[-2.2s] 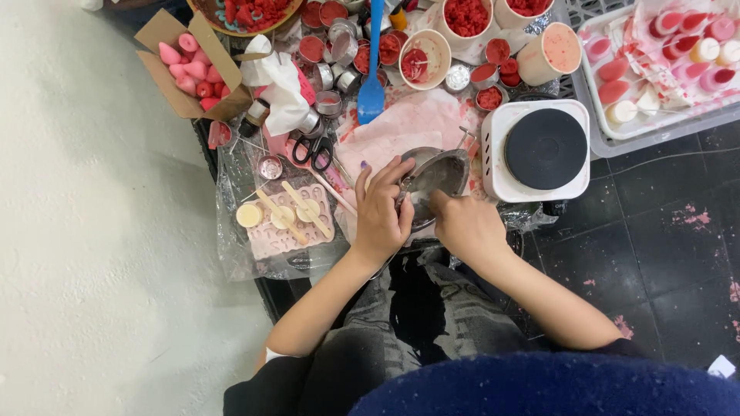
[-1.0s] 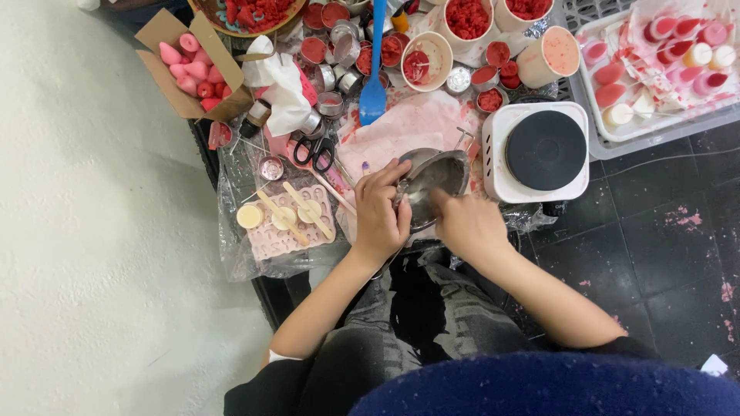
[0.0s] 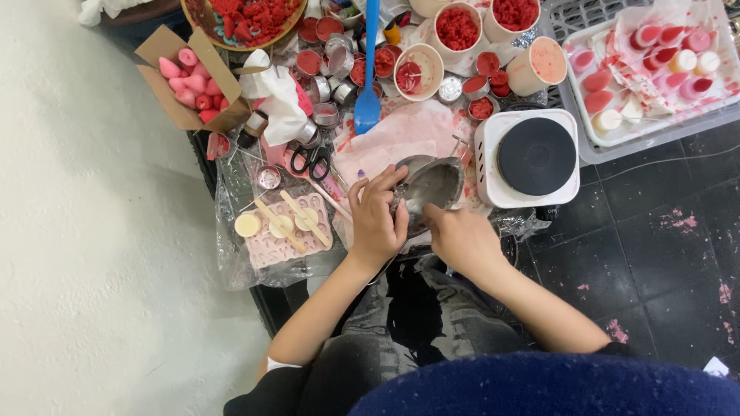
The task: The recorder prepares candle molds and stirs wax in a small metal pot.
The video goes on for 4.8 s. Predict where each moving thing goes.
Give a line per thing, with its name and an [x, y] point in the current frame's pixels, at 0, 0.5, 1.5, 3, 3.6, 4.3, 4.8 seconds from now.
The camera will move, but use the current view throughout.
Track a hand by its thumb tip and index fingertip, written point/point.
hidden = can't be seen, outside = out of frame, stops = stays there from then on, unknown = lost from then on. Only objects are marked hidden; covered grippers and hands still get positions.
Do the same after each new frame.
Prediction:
left hand: [401, 199]/[394, 198] [404, 200]/[396, 200] [391, 202]/[388, 194] [384, 188]/[387, 177] [382, 187]/[386, 169] [379, 187]/[379, 180] [385, 193]/[386, 184]
right hand: [433, 221]/[427, 215] [448, 217]/[444, 213] [434, 208]/[434, 200] [432, 183]/[424, 169] [420, 202]/[406, 187] [425, 200]/[411, 194] [421, 207]/[414, 198]

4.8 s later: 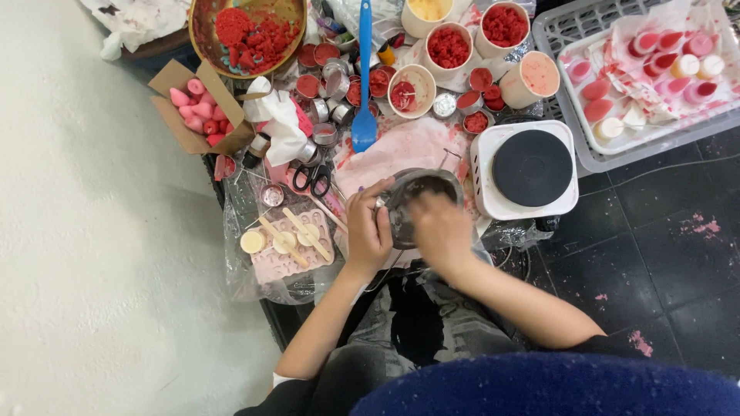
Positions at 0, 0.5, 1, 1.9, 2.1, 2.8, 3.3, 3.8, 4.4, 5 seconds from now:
thin metal stirring stick: hidden hidden [424, 185] hidden hidden [423, 210] [420, 199] hidden hidden hidden
left hand: [385, 207]/[385, 199] [381, 202]/[381, 193] [382, 206]/[381, 193] [389, 209]/[383, 186] [389, 210]/[384, 184] [389, 208]/[382, 192] [388, 215]/[382, 189] [389, 215]/[387, 179] [384, 210]/[381, 177] [389, 214]/[384, 182]
right hand: [421, 220]/[414, 211] [426, 214]/[411, 207] [439, 194]/[434, 186] [433, 210]/[418, 196] [433, 219]/[416, 199] [421, 219]/[426, 208] [433, 209]/[429, 198] [429, 196]/[418, 185] [418, 215]/[410, 210] [434, 205]/[422, 199]

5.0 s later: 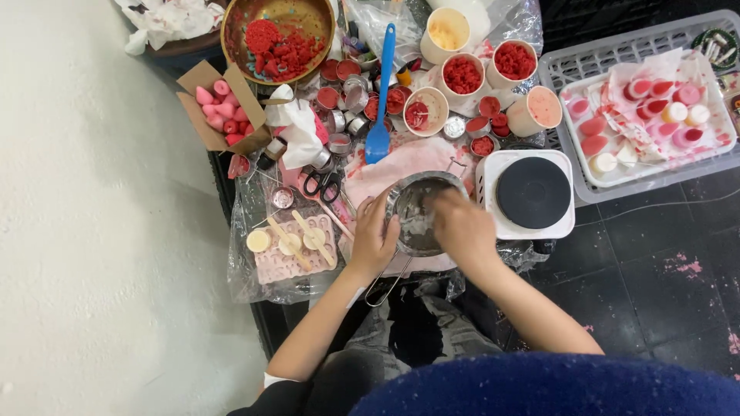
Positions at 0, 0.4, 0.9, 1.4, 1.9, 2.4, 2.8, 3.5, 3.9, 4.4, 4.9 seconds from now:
small metal melting pot: [427, 213] [429, 211] [431, 211] [430, 216] [417, 215] [402, 206] [406, 207] [403, 207] [405, 207] stops
left hand: [396, 218]/[392, 186] [397, 217]/[395, 182] [397, 215]/[396, 181] [398, 220]/[401, 184] [390, 220]/[389, 187] [380, 217]/[373, 182] [381, 219]/[376, 182] [375, 213]/[371, 180] stops
right hand: [440, 211]/[428, 205] [436, 224]/[423, 219] [432, 226]/[417, 221] [437, 224]/[422, 216] [438, 209]/[428, 189] [424, 217]/[418, 201] [426, 208]/[413, 195] [431, 211]/[414, 203] [420, 218]/[406, 211] [415, 213]/[397, 201] [421, 235]/[407, 228]

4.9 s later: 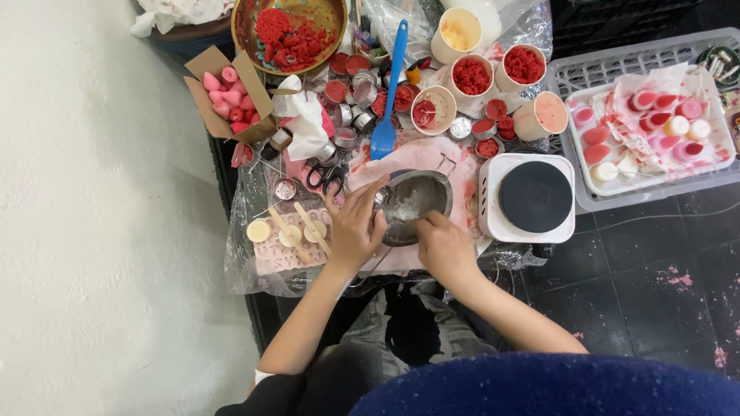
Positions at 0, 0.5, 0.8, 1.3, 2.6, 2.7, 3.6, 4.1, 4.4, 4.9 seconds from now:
left hand: [380, 212]/[381, 180] [385, 212]/[386, 182] [386, 212]/[386, 180] [387, 214]/[387, 181] [396, 212]/[398, 179] [395, 211]/[396, 178] [398, 212]/[399, 181] [389, 212]/[390, 178] [377, 203]/[375, 178] [371, 199]/[372, 176]
right hand: [423, 234]/[409, 227] [420, 239]/[407, 231] [418, 243]/[406, 234] [419, 228]/[409, 220] [442, 207]/[435, 193] [440, 218]/[432, 208] [439, 209]/[431, 194] [442, 208]/[436, 195] [439, 210]/[440, 205] [418, 197]/[419, 192]

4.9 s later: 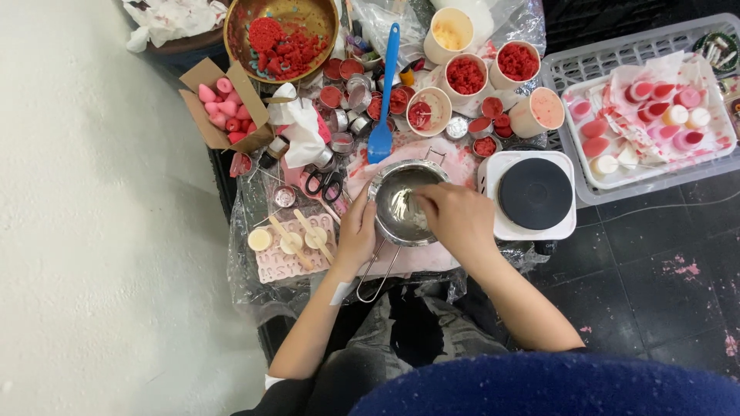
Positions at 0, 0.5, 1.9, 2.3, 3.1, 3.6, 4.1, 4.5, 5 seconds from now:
left hand: [372, 202]/[372, 179] [388, 209]/[380, 181] [410, 218]/[408, 209] [404, 219]/[409, 206] [315, 290]/[323, 282] [272, 235]/[266, 224] [261, 233]/[258, 227] [270, 242]/[252, 220] [272, 242]/[249, 218]
right hand: [418, 199]/[420, 194] [421, 192]/[421, 186] [444, 227]/[442, 216] [445, 223]/[445, 213] [442, 223]/[443, 214] stops

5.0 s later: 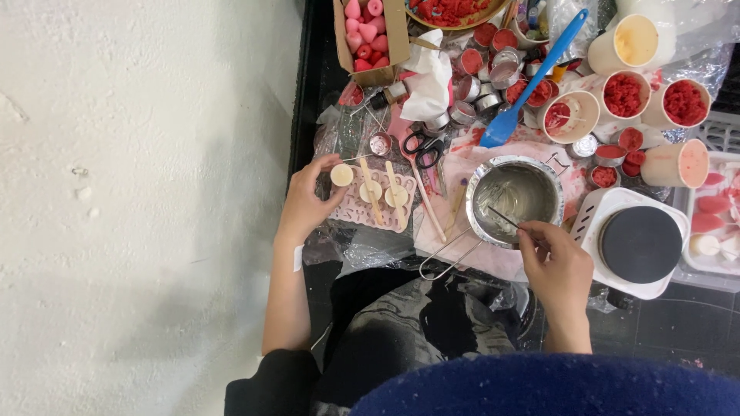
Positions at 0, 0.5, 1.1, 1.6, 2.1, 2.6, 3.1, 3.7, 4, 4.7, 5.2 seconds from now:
small metal melting pot: [515, 201] [515, 201] [520, 203] [495, 190] [527, 194] stops
thin metal stirring stick: [506, 220] [528, 226] [547, 238] [537, 207] [546, 251] hidden hidden hidden hidden hidden hidden
small round mold of cream wax: [341, 176] [366, 148] [509, 182] [541, 181] [669, 219] outside [727, 211] [705, 216] [709, 223] [721, 226] [721, 226]
left hand: [348, 186]/[338, 155] [371, 166]/[356, 127] [503, 202]/[513, 154] [529, 200]/[550, 148] [640, 235]/[689, 187] [739, 227]/outside [703, 210]/outside [684, 227]/[734, 206] [691, 230]/outside [704, 210]/outside [714, 216]/outside
right hand: [521, 233]/[525, 225] [535, 236]/[539, 227] [554, 231]/[567, 215] [520, 237]/[532, 223] [614, 276]/[624, 264] outside [681, 324]/[685, 322] [672, 328]/[675, 326] [670, 331]/[672, 329] [661, 338]/[664, 337] [662, 336]/[666, 334]

